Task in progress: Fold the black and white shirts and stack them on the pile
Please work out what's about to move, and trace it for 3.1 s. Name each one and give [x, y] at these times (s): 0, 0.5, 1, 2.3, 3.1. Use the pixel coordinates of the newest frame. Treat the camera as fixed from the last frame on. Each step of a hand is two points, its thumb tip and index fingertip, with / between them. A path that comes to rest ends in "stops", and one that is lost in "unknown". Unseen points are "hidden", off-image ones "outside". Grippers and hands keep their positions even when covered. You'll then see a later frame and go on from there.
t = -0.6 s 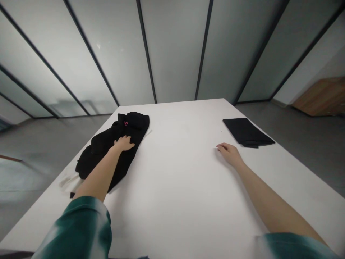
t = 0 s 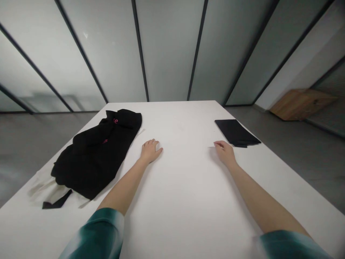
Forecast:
black Nike T-shirt: [237, 133] [233, 130] [165, 139] [172, 147] [170, 140]
left hand: [161, 149]/[158, 142] [160, 147]/[158, 142] [167, 150]/[164, 139] [137, 134]/[135, 133] [160, 145]/[158, 148]
right hand: [216, 145]/[213, 144] [228, 139]/[229, 136] [184, 144]/[182, 139] unknown

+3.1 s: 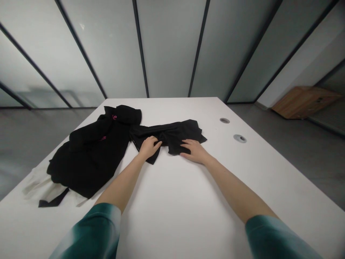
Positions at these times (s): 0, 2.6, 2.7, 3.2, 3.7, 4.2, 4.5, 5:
black Nike T-shirt: [170, 137] [93, 131] [106, 149] [112, 153] [95, 137] [86, 148] [87, 154] [87, 154]
left hand: [161, 142]/[158, 146] [114, 92]/[112, 95] [121, 113]/[118, 113] [109, 148]/[90, 148] [65, 114]/[60, 112] [113, 149]/[105, 139] [129, 142]/[121, 131] [159, 141]/[158, 138]
right hand: [181, 151]/[181, 145] [200, 133]/[199, 140] [200, 133]/[199, 140] [198, 136]/[198, 141] [199, 136]/[198, 142] [198, 136]/[197, 141] [198, 136]/[198, 141] [203, 135]/[202, 139]

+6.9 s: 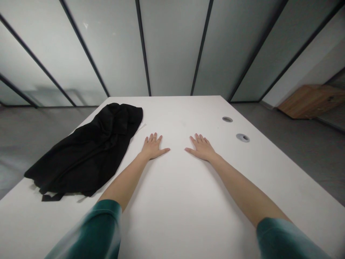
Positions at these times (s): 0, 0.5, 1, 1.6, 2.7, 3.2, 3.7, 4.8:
black Nike T-shirt: [88, 151] [88, 151] [88, 151] [88, 151] [88, 151] [88, 151] [88, 151] [125, 146]

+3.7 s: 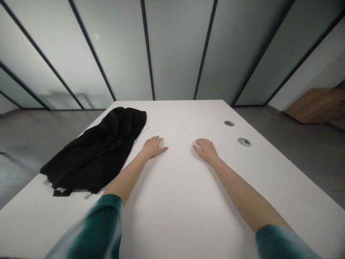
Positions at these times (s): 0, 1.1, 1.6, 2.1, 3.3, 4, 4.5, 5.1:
black Nike T-shirt: [95, 151] [128, 146] [173, 145] [171, 147] [182, 144] [183, 143] [181, 148] [185, 150]
left hand: [167, 148]/[162, 139] [167, 133]/[168, 132] [175, 134]/[172, 133] [133, 128]/[130, 127] [157, 144]/[162, 138] [158, 151]/[156, 151] [157, 149]/[157, 154] [165, 154]/[165, 144]
right hand: [194, 146]/[194, 142] [194, 143]/[193, 143] [199, 143]/[198, 138] [223, 134]/[221, 132] [189, 151]/[191, 143] [207, 144]/[210, 142] [207, 142]/[207, 144] [204, 150]/[206, 143]

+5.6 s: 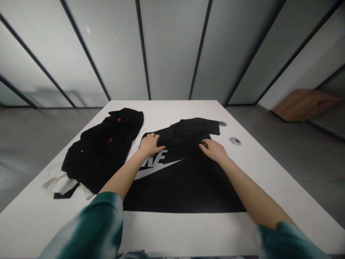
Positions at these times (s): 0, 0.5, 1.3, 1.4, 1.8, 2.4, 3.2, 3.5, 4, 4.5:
black Nike T-shirt: [182, 163] [179, 162] [179, 166] [181, 168] [180, 171] [179, 157] [179, 162] stops
left hand: [164, 147]/[158, 137] [132, 120]/[128, 115] [163, 141]/[155, 130] [163, 144]/[156, 132] unknown
right hand: [199, 144]/[200, 141] [194, 148]/[197, 141] [196, 139]/[201, 132] [197, 141]/[200, 134] [199, 143]/[200, 138] [194, 134]/[194, 130] unknown

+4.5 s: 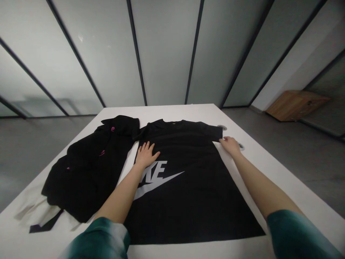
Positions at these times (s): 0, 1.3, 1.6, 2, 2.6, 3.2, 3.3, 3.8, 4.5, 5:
right hand: [220, 140]/[222, 139] [196, 134]/[194, 128] [186, 138]/[187, 132] [187, 141]/[190, 135] [191, 152]/[193, 145] [193, 150]/[193, 145] stops

